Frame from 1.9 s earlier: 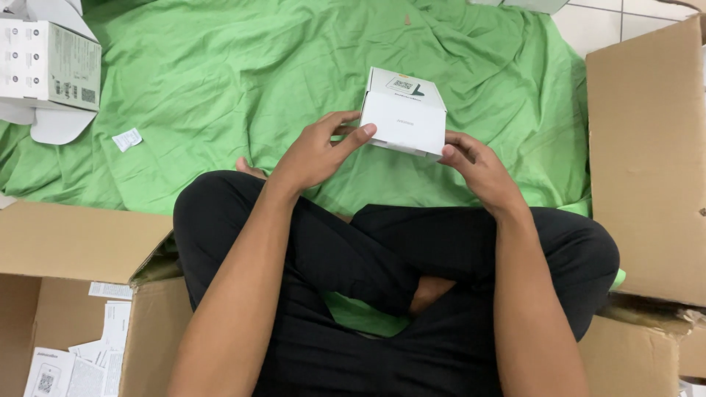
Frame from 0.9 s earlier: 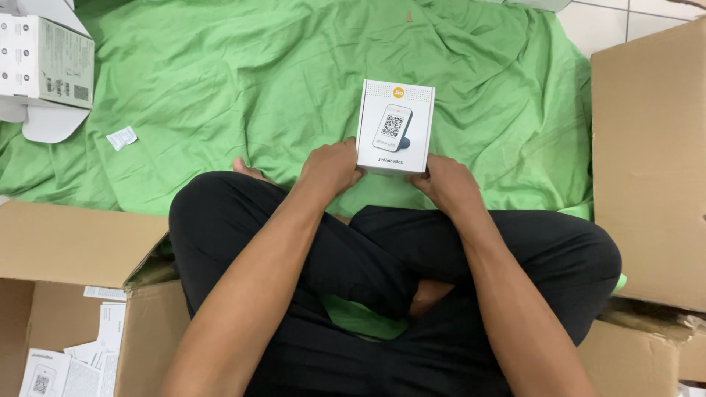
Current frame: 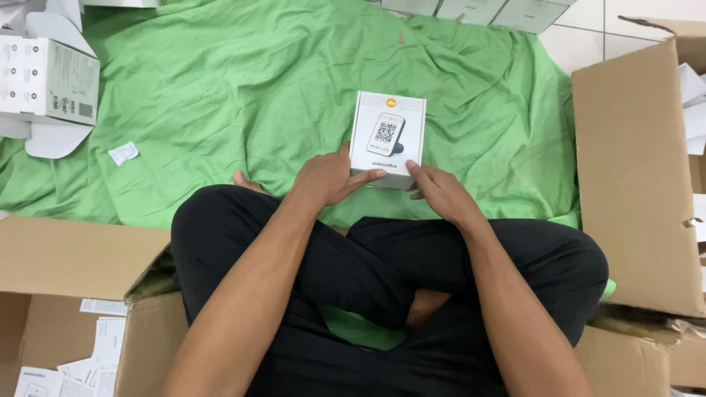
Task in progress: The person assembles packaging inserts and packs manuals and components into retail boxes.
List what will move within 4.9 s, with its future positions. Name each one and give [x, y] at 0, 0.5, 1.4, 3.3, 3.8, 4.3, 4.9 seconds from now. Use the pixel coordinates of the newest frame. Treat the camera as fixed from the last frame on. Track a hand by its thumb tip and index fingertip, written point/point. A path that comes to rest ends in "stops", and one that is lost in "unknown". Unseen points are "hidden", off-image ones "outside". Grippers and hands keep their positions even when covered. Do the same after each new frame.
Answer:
closed white Jio retail box: [386, 138] [428, 90] [463, 73] hidden hidden hidden hidden
left hand: [384, 175]/[349, 151] [380, 130]/[368, 108] [411, 126]/[404, 93] [412, 180]/[429, 147] [411, 178]/[429, 147] [418, 190]/[430, 141] [401, 191]/[390, 153]
right hand: [412, 163]/[410, 182] [453, 139]/[446, 142] [495, 131]/[494, 110] unknown

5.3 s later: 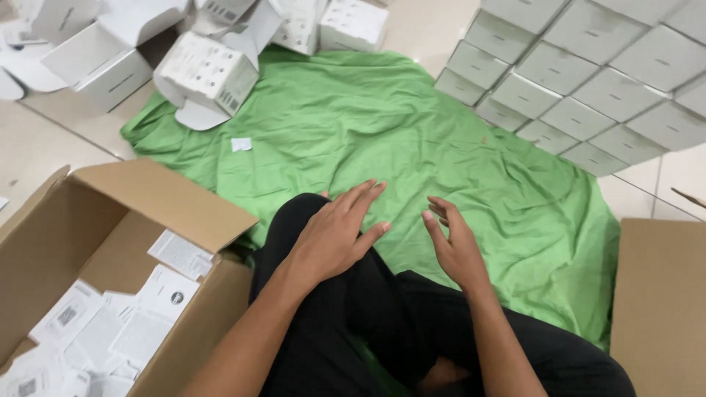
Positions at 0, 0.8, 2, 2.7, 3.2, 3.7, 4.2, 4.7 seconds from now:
open white retail box with hinged lid: [101, 68] [101, 68] [101, 68] [135, 105] [140, 149] [201, 151] [264, 146] [352, 156]
white printed retail box with loose flaps: hidden hidden hidden outside [18, 90] [79, 113] [152, 142] [152, 142]
left hand: [386, 227]/[380, 182] [157, 299]/[118, 259] [118, 124]/[80, 88] [103, 108]/[91, 109] [124, 165]/[111, 167] [109, 178]/[70, 145] [145, 128]/[147, 125] [297, 151]/[289, 123]
right hand: [426, 217]/[429, 199] [203, 246]/[197, 206] [207, 217]/[206, 185] [195, 181]/[203, 156] [133, 136]/[153, 143] [159, 148]/[194, 111] [253, 144]/[278, 114] [381, 169]/[386, 148]

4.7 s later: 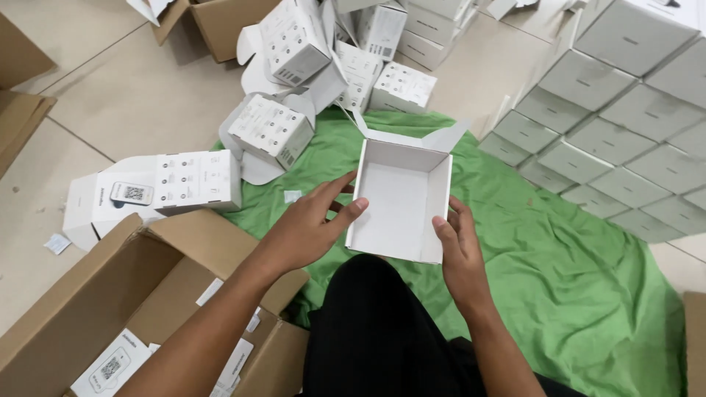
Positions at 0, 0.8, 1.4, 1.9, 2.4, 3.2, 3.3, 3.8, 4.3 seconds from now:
open white retail box with hinged lid: [399, 200] [528, 285] [511, 296] [513, 296] [508, 294] [510, 293] [504, 290] stops
left hand: [365, 202]/[353, 172] [505, 287]/[500, 255] [490, 291]/[486, 265] [493, 287]/[481, 261] [484, 290]/[486, 268] [489, 291]/[488, 264] [493, 290]/[489, 263] [458, 284]/[447, 242] [246, 311]/[205, 260]
right hand: [440, 220]/[442, 198] [557, 311]/[552, 298] [549, 313]/[542, 305] [554, 314]/[562, 303] [544, 317]/[548, 300] [548, 322]/[559, 302] [553, 321]/[564, 301] [522, 283]/[524, 255] [323, 287]/[313, 252]

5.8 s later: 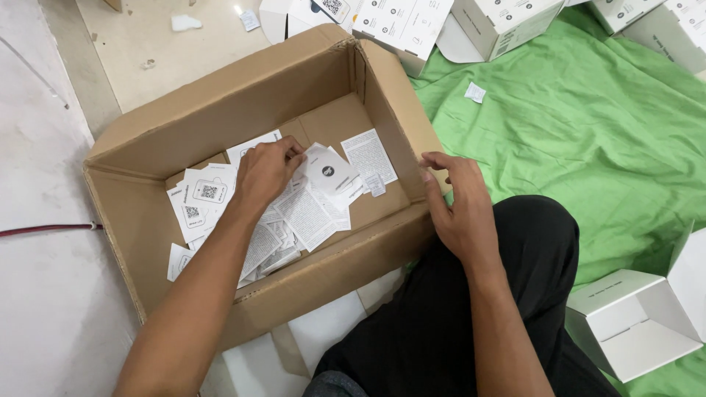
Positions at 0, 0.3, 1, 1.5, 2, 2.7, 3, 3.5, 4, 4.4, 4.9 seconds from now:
Jio logo warranty card: [330, 175] [377, 139] [418, 150] [416, 153] [418, 153] [416, 154] [416, 153] [416, 154] [426, 171] [500, 207] [609, 311]
white QR code leaflet: hidden [341, 179] [336, 179] [327, 143] [328, 186] [316, 194] [314, 173] [310, 169] [384, 157] [488, 190] [670, 286]
left hand: [303, 160]/[300, 156] [335, 142]/[331, 147] [336, 193]/[306, 159] [302, 144]/[298, 142] [311, 188]/[303, 162] [308, 192]/[306, 176] [308, 182]/[306, 154] [301, 176]/[296, 159] [379, 151]/[374, 150] [495, 208]/[492, 193] [641, 319]/[634, 306]
right hand: [425, 177]/[427, 156] [425, 177]/[436, 148] [452, 166]/[452, 156] [449, 167]/[449, 158] [453, 166]/[452, 157] [451, 168]/[450, 159] [451, 167]/[449, 158] [452, 168]/[450, 160] [471, 166]/[465, 160] [568, 208]/[571, 201] [689, 375]/outside

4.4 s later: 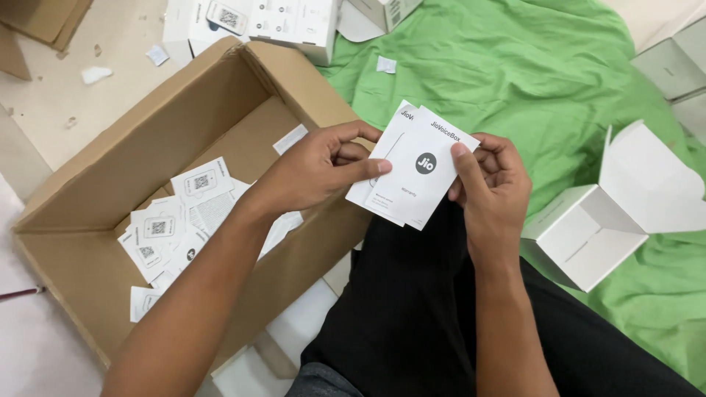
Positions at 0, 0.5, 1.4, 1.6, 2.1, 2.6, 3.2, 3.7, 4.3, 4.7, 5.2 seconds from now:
Jio logo warranty card: [424, 168] [541, 234] [602, 262] [607, 259] [597, 258] stops
white QR code leaflet: [388, 152] [571, 193] hidden hidden hidden hidden hidden hidden hidden hidden hidden
left hand: [388, 166]/[392, 154] [547, 228]/[546, 220] [638, 268]/[640, 247] [641, 263]/[644, 242] [680, 274]/[671, 257] outside outside outside outside outside outside
right hand: [460, 149]/[464, 142] [608, 268]/[626, 241] [652, 304]/[665, 294] [656, 303]/[669, 295] [685, 315]/[698, 304] outside outside outside outside outside outside

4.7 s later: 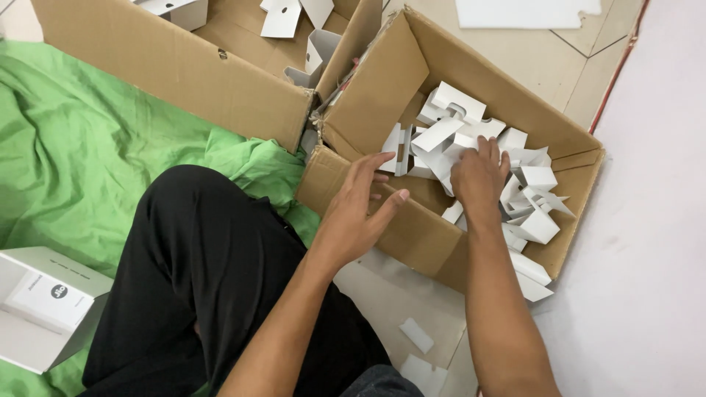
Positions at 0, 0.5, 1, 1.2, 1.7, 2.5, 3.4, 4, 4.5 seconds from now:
folded white cardboard insert with notch: [471, 143] [453, 131] [269, 177] [132, 247] outside outside outside outside outside
left hand: [404, 193]/[391, 153] [409, 193]/[400, 147] [253, 243]/[254, 205] [146, 310]/[127, 275] outside outside outside outside outside
right hand: [458, 164]/[461, 160] [451, 163]/[456, 150] [307, 228]/[288, 215] [235, 262]/[207, 233] outside outside [4, 380]/outside outside outside

